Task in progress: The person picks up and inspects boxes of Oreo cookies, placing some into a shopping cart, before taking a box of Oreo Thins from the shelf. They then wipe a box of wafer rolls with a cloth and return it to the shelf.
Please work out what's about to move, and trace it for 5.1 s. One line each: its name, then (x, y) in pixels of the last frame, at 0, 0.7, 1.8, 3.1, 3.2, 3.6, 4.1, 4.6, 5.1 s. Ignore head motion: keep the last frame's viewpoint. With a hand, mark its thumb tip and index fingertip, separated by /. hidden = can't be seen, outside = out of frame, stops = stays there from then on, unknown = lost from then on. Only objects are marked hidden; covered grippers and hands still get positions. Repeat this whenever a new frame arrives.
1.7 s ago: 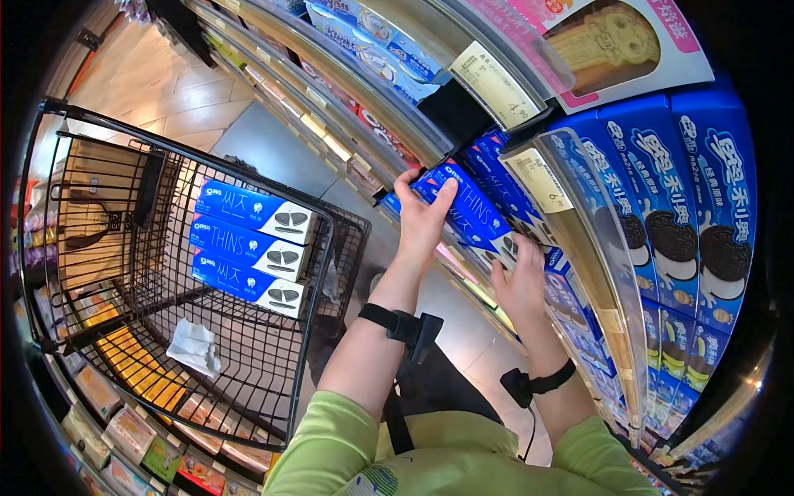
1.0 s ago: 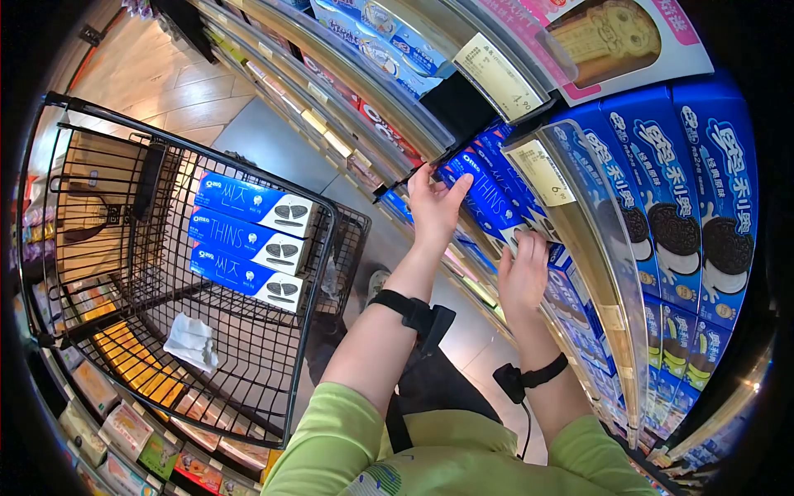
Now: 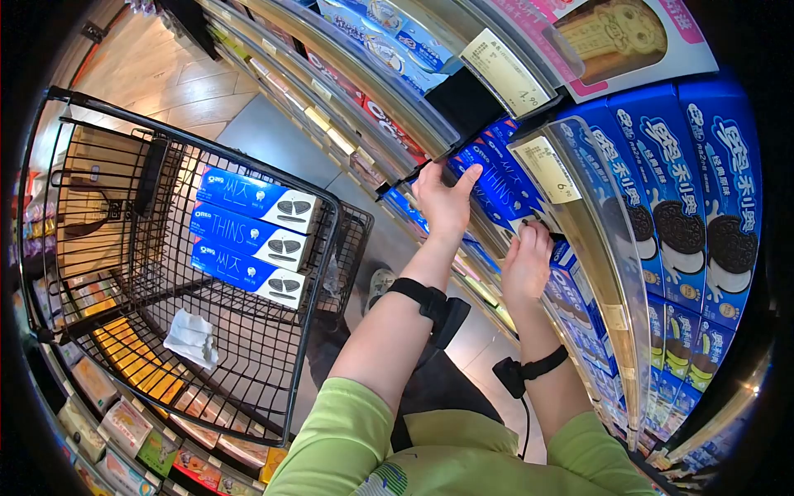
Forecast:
blue Oreo Thins box: (247, 274) (247, 274) (226, 268) (225, 279) (198, 289) (142, 361) (188, 370) (468, 283) (501, 203)
left hand: (478, 169)/(448, 161) (470, 175)/(438, 163) (158, 387)/(153, 362) (110, 368)/(112, 345) (112, 366)/(112, 340) (127, 403)/(113, 332) (159, 428)/(123, 329) (411, 293)/(401, 243) (482, 205)/(450, 158)
right hand: (517, 240)/(522, 229) (510, 240)/(513, 230) (246, 330)/(235, 289) (213, 308)/(210, 267) (181, 312)/(184, 262) (102, 390)/(107, 324) outside/(290, 395) (504, 329)/(530, 294) (530, 266)/(554, 237)

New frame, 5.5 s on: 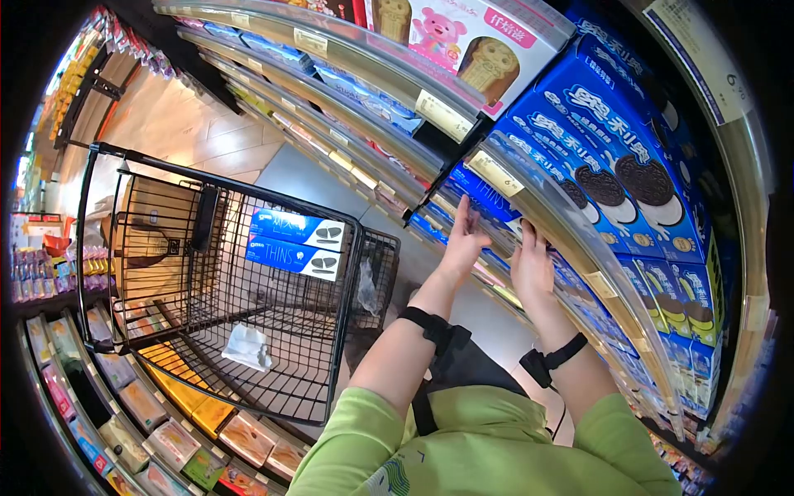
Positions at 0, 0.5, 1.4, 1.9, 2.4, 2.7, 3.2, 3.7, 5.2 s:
blue Oreo Thins box: (292, 257) (292, 257) (285, 255) (271, 270) (233, 337) (296, 320) (432, 289) (478, 268) (508, 207)
left hand: (488, 242)/(466, 195) (485, 240)/(461, 204) (183, 351)/(186, 335) (163, 344)/(167, 330) (190, 333)/(197, 311) (229, 320)/(240, 293) (380, 304)/(346, 251) (420, 269)/(403, 243) (480, 190)/(480, 143)
right hand: (519, 250)/(528, 221) (510, 253)/(519, 228) (298, 285)/(298, 247) (269, 298)/(280, 259) (233, 370)/(243, 323) (365, 376)/(372, 307) (490, 340)/(504, 285) (528, 310)/(546, 265) (548, 251)/(553, 235)

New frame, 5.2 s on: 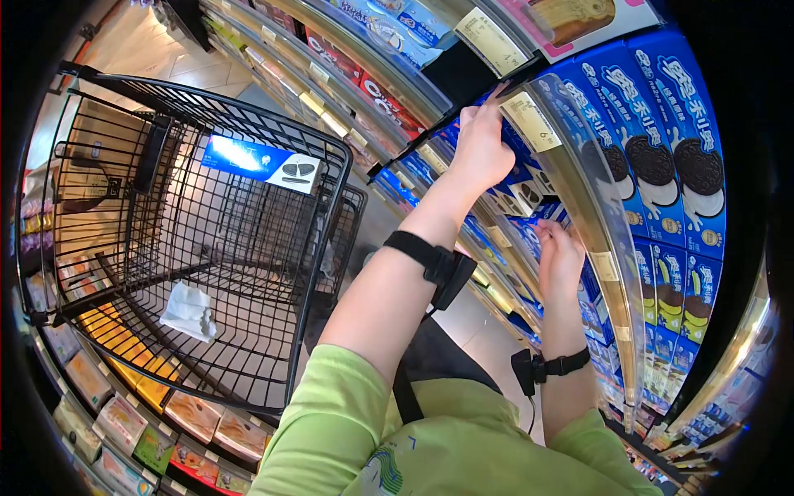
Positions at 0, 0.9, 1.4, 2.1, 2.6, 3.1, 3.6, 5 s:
blue Oreo Thins box: (519, 167) (520, 149) (521, 144) hidden hidden hidden hidden hidden
blue Oreo Thins box: (261, 162) (261, 162) (261, 162) (261, 162) (255, 159) (176, 228) (233, 351) (518, 178)
left hand: (493, 143)/(504, 91) (495, 141)/(493, 80) (497, 141)/(490, 84) (212, 342)/(204, 284) (127, 362)/(117, 324) (102, 315)/(84, 265) (124, 313)/(137, 245) (466, 169)/(467, 112)
right hand: (554, 223)/(559, 208) (548, 211)/(566, 187) (546, 214)/(565, 187) (266, 252)/(269, 202) (266, 190)/(274, 149) (174, 245)/(210, 214) (341, 326)/(291, 309) (522, 231)/(548, 213)

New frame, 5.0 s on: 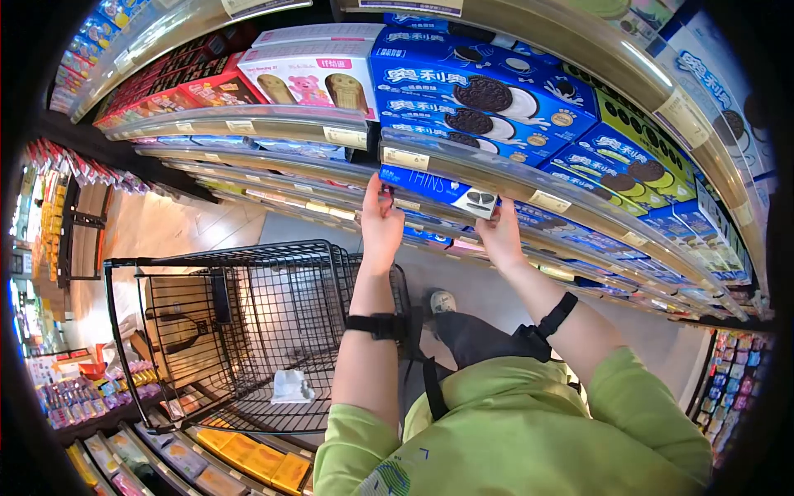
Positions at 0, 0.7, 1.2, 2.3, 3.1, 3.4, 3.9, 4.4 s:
black wire shopping cart: (248, 341) (248, 341) (248, 341) (248, 341) (248, 341) (256, 334) (264, 360) (321, 387)
left hand: (397, 210)/(377, 175) (405, 207)/(390, 165) (410, 206)/(387, 165) (413, 209)/(387, 178) (351, 411)/(332, 392) (353, 416)/(339, 405) (369, 455)/(353, 450) (410, 478)/(396, 471)
right hand: (482, 218)/(493, 191) (483, 223)/(498, 189) (485, 234)/(495, 196) (486, 239)/(478, 213) (508, 326)/(508, 330) (516, 399)/(518, 397) (539, 436)/(536, 435) (554, 452)/(553, 447)

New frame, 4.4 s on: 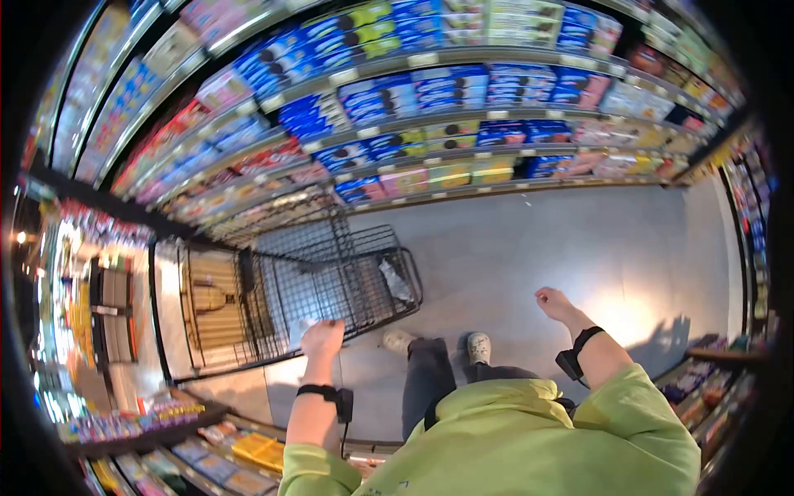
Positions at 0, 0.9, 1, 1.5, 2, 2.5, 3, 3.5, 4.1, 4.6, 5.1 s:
black wire shopping cart: (279, 288) (332, 308) (335, 308) (354, 293) (364, 310) (373, 316) (409, 325) (402, 334) (397, 339) (415, 317) (489, 308)
left hand: (339, 323)/(332, 328) (454, 347)/(438, 339) (448, 345)/(441, 332) (385, 378)/(374, 367) (415, 379)/(403, 377) (419, 398)/(416, 372) (281, 421)/(248, 400) (295, 428)/(281, 414) (302, 444)/(288, 429) (316, 431)/(291, 412) (403, 433)/(353, 391)
right hand: (539, 295)/(538, 293) (500, 342)/(507, 319) (475, 344)/(493, 308) (493, 347)/(515, 309) (518, 339)/(536, 297) (540, 341)/(559, 301) (569, 341)/(588, 303) (583, 356)/(604, 316) (584, 350)/(601, 306) (589, 321)/(604, 281) (625, 308)/(647, 284)

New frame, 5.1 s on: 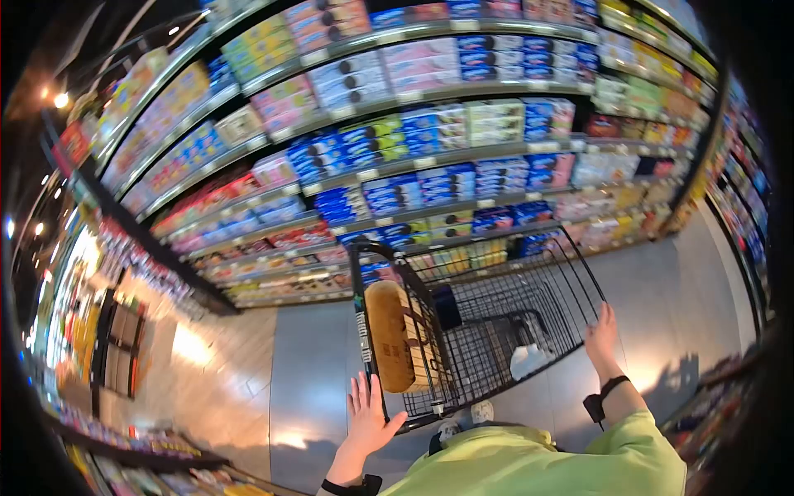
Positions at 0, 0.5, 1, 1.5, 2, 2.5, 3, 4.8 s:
black wire shopping cart: (471, 329) (562, 294) (620, 278) (669, 263) (687, 241) (711, 243) (727, 244) hidden
left hand: (407, 414)/(371, 376) (501, 399)/(498, 353) (586, 367)/(583, 329) (632, 260)/(626, 240) (662, 249)/(653, 237) (693, 238)/(674, 236) (710, 232)/(697, 228) unknown
right hand: (592, 328)/(606, 303) (502, 387)/(504, 367) (569, 362)/(571, 355) (652, 341)/(648, 335) (689, 290)/(693, 282) (714, 258)/(710, 274) (726, 257)/(724, 268) unknown

